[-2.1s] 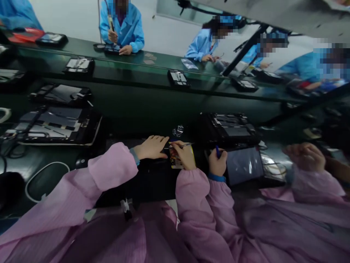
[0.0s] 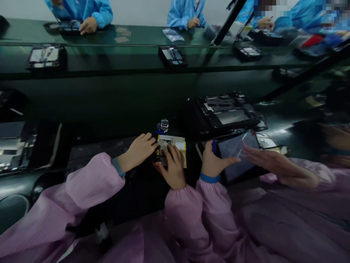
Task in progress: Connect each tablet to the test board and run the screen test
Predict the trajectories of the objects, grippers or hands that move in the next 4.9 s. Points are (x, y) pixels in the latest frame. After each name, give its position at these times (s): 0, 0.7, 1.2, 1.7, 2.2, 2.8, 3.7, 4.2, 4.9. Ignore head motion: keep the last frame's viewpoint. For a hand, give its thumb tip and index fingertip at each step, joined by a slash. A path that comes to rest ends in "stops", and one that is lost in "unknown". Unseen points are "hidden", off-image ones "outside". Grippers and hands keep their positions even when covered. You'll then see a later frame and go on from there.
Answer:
right hand: (158, 160)/(161, 150) (165, 155)/(161, 150) (221, 155)/(220, 135) (219, 154)/(220, 135) (220, 152)/(220, 134) (214, 151)/(218, 135) (211, 146)/(208, 132) (179, 151)/(172, 141) (159, 159)/(157, 157)

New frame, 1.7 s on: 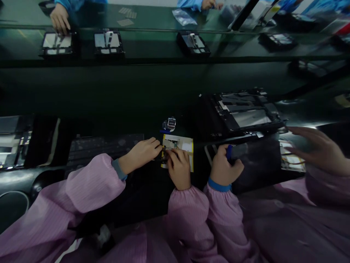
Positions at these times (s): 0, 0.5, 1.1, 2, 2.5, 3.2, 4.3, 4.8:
orange flex cable: hidden hidden hidden hidden hidden hidden (156, 153) (154, 168)
right hand: (233, 160)/(237, 139) (235, 159)/(237, 138) (228, 157)/(236, 139) (225, 151)/(223, 135) (188, 155)/(180, 143) (165, 162)/(162, 159) (158, 161)/(156, 161) (163, 174)/(160, 168)

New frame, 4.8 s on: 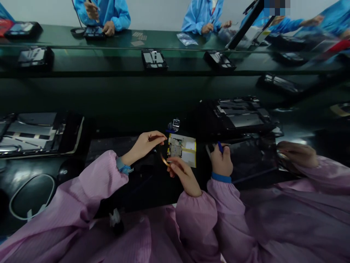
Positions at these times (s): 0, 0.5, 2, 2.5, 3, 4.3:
orange flex cable: (163, 159) (165, 155) (156, 152) (157, 157) (176, 156) (145, 138)
left hand: (165, 139)/(167, 140) (158, 133)/(157, 134) (162, 137)/(164, 140) (150, 136)/(148, 130) (172, 151)/(172, 155) (168, 146)/(164, 148)
right hand: (171, 163)/(167, 160) (178, 170)/(178, 168) (167, 160)/(164, 159) (160, 157)/(160, 159) (165, 159)/(161, 159) (176, 159)/(171, 150)

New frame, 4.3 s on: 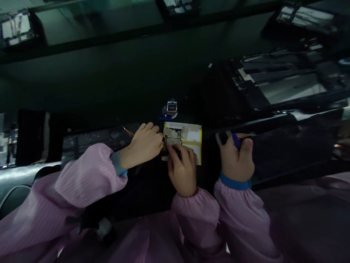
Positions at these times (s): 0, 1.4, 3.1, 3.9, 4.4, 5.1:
orange flex cable: (130, 132) (125, 133) (152, 139) (158, 145) (159, 144) (173, 139)
left hand: (162, 139)/(158, 141) (161, 139)/(158, 141) (134, 146)/(142, 154) (148, 152)/(152, 153) (147, 153)/(151, 153) (122, 162)/(126, 141)

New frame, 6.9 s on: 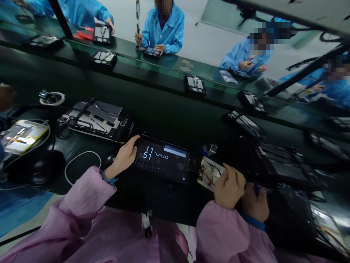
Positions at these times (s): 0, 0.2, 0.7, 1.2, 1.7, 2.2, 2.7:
left hand: (136, 146)/(140, 135) (137, 147)/(141, 135) (164, 227)/(162, 225) (171, 226)/(165, 224) (169, 206)/(167, 206) (169, 209)/(167, 208) (168, 209)/(168, 207)

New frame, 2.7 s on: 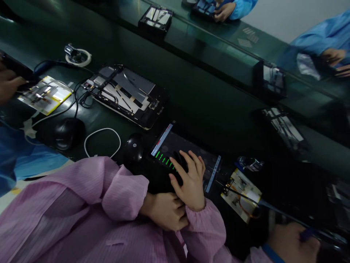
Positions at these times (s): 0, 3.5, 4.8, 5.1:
left hand: (183, 219)/(182, 216) (155, 167)/(158, 148) (158, 166)/(161, 142) (157, 167)/(162, 146)
right hand: (174, 171)/(171, 159) outside unknown

